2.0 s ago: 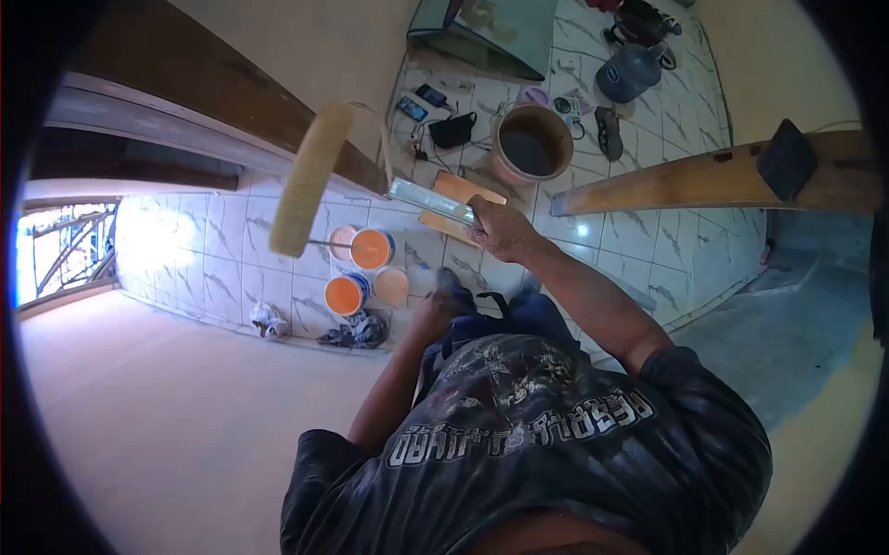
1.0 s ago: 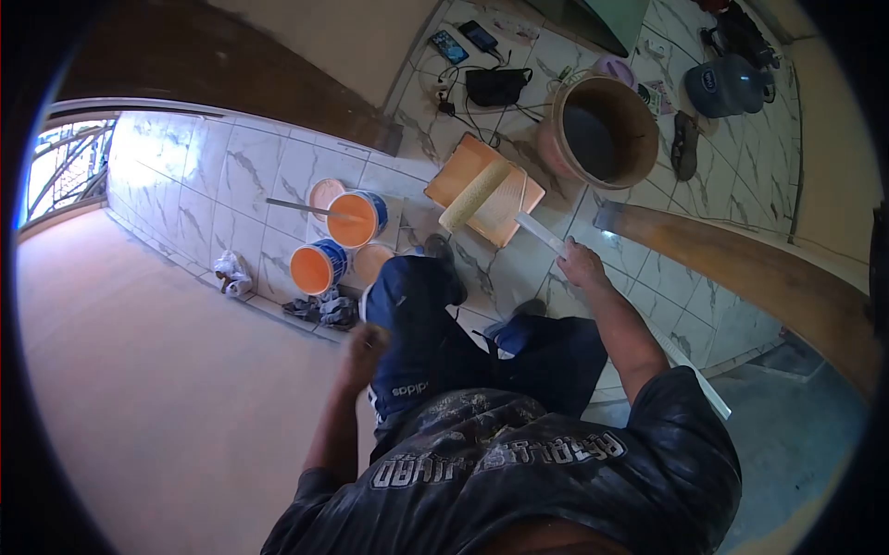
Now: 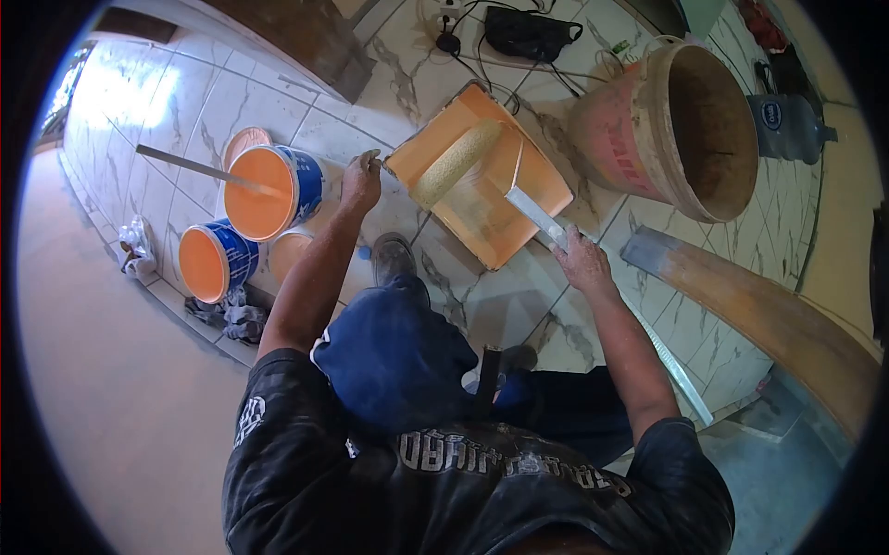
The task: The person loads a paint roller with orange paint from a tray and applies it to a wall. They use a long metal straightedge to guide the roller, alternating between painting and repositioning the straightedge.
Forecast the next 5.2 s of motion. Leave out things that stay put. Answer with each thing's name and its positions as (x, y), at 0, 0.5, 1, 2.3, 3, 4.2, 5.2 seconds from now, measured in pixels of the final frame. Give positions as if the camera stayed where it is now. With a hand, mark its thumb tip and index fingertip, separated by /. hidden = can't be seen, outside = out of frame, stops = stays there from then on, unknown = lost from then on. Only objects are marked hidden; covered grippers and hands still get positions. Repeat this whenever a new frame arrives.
paint roller on long metal pole: (457, 162) (455, 156) (443, 144) (438, 133) (464, 157) (507, 189) (530, 209)
left hand: (377, 160)/(375, 152) (385, 161)/(386, 159) (386, 164)/(389, 162) (412, 138)/(404, 139) stops
right hand: (555, 248)/(571, 239) (554, 241)/(571, 233) (541, 229)/(558, 221) (537, 211)/(549, 199) (565, 240)/(579, 228) (594, 280)/(607, 270) (618, 294)/(629, 283)

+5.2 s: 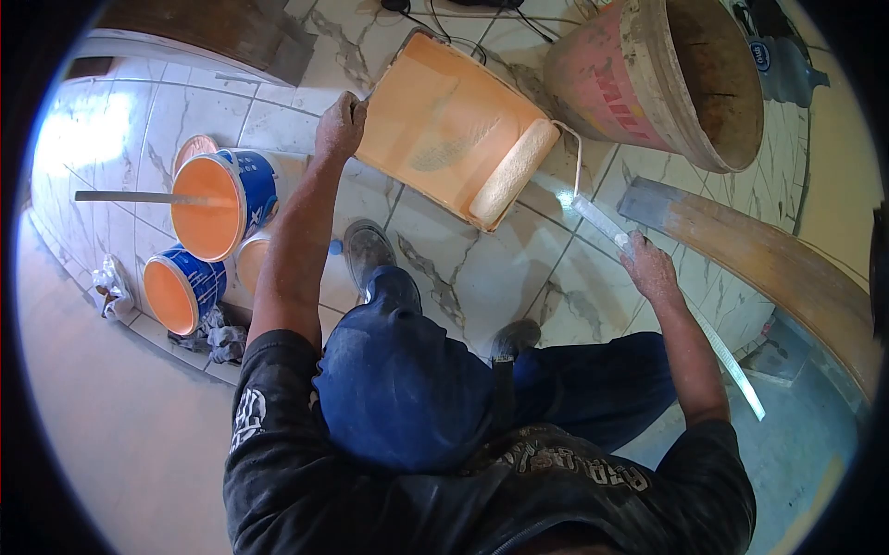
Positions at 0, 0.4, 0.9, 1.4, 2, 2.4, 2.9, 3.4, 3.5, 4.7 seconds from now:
paint roller on long metal pole: (514, 171) (503, 166) (460, 136) (425, 114) (413, 107) (404, 102) (422, 116) (450, 133) (453, 134) (493, 169)
right hand: (624, 257)/(635, 243) (614, 251)/(626, 238) (580, 223)/(594, 210) (552, 192)/(566, 178) unknown

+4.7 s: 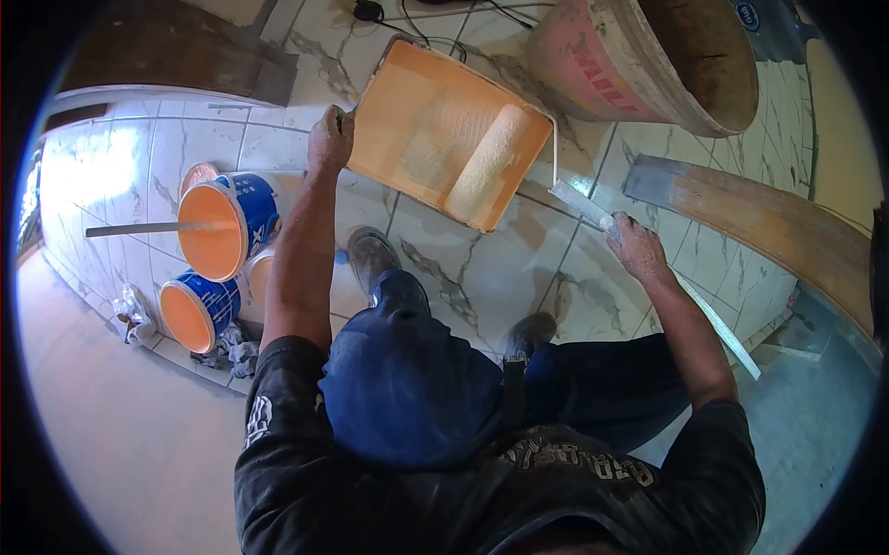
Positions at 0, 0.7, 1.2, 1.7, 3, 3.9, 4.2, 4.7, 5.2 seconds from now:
paint roller on long metal pole: (486, 162) (507, 168) (505, 167) (462, 139) (382, 104) (462, 134) (434, 121) (444, 118) (454, 134)
orange paint tray: (446, 135) (441, 133) (439, 132) (441, 134) (436, 127) (432, 119) (432, 120) (423, 119) (420, 119)
left hand: (350, 115)/(341, 121) (344, 114)/(337, 119) (343, 114)/(336, 118) (344, 115)/(337, 118) (342, 114)/(335, 118) (335, 107)/(328, 112) (335, 108)/(329, 113) (328, 107)/(321, 111) (325, 105)/(318, 111)
right hand: (611, 240)/(620, 223) (627, 244)/(638, 231) (621, 246)/(632, 231) (583, 223)/(596, 209) (515, 158)/(527, 145) (592, 203)/(603, 185) (563, 197)/(578, 180) (580, 196)/(593, 182) (581, 211)/(594, 196)

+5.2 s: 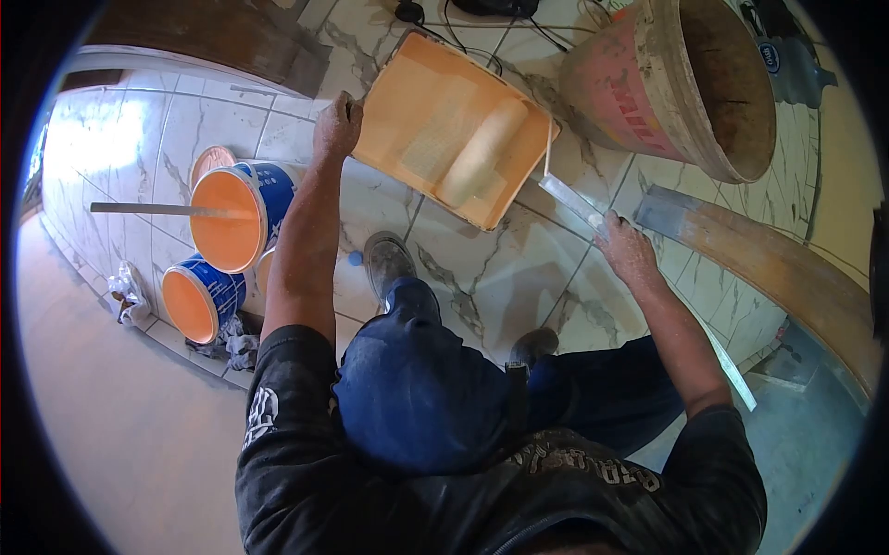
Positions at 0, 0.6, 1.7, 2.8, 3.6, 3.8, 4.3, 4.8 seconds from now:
paint roller on long metal pole: (485, 150) (437, 115) (425, 113) (426, 115) (452, 134) (419, 111) (490, 155) (437, 121)
right hand: (599, 238)/(613, 224) (567, 210)/(583, 197) (555, 201)/(570, 188) (552, 203)/(567, 191) (571, 219)/(585, 207) (544, 195)/(561, 184) (606, 239)/(619, 225) (557, 204)/(573, 193)

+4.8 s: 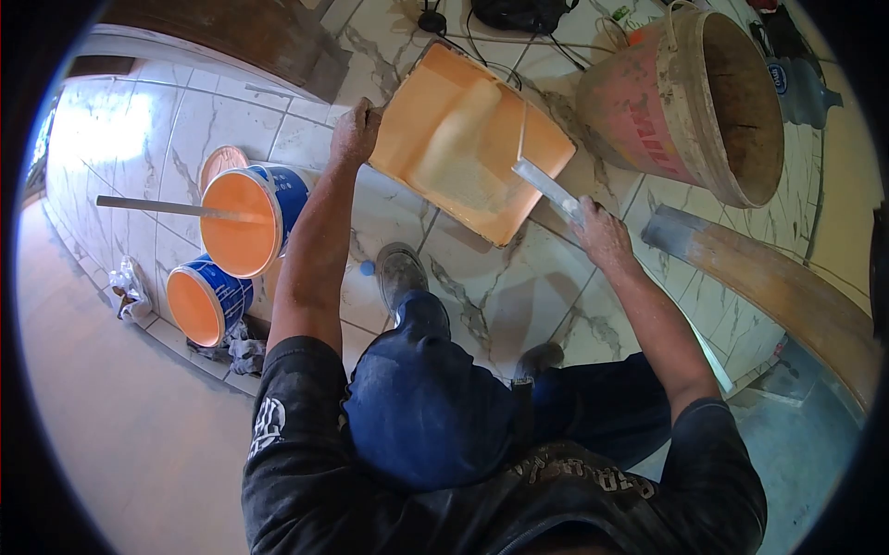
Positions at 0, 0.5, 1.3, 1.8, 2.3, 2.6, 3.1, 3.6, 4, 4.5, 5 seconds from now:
paint roller on long metal pole: (457, 135) (464, 128) (477, 63) hidden hidden hidden hidden hidden (775, 535) (774, 505) (768, 497)
left hand: (376, 113)/(370, 115) (371, 108)/(367, 111) (216, 219)/(223, 208) unknown
right hand: (572, 223)/(588, 212) (587, 231)/(602, 215) (666, 268)/(681, 237) unknown

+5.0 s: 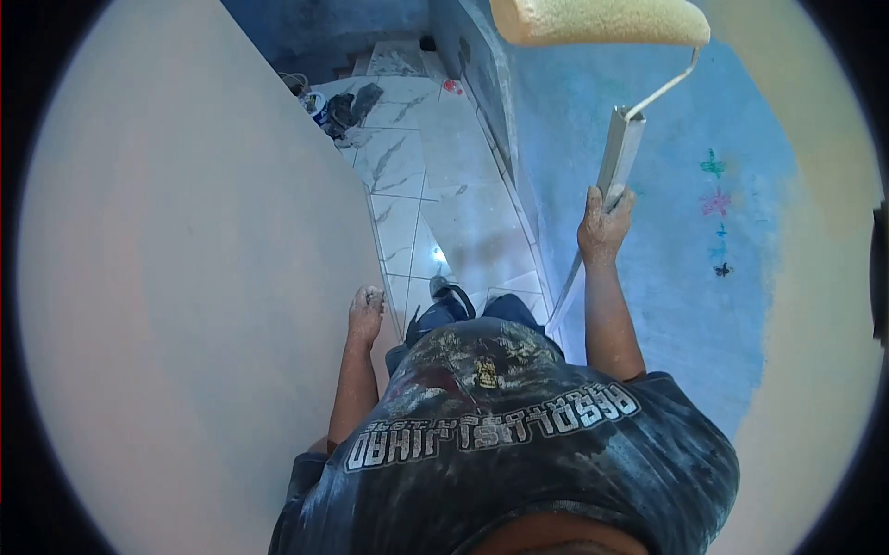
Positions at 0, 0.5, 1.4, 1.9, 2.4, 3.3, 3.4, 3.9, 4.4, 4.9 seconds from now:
paint roller on long metal pole: (600, 19) (596, 38) (594, 84) (649, 127) (702, 170) (753, 169) (741, 166) (752, 184) (641, 169) (621, 164)
left hand: (379, 294)/(380, 296) (396, 309)/(397, 312) (457, 270)/(454, 264) (608, 249)/(621, 218) (664, 274)/(665, 262) (668, 230)/(671, 216) (661, 234)/(664, 219) (636, 192)/(643, 185) (616, 155)/(627, 150) (601, 147)/(612, 146)
right hand: (591, 189)/(614, 185) (592, 188)/(609, 181) (621, 247)/(636, 233) (616, 252)/(638, 254) (644, 274)/(652, 284) (616, 255)/(634, 259) (610, 260)/(628, 260) (596, 216)/(610, 217) (577, 181)/(591, 188) (566, 169)/(571, 181)

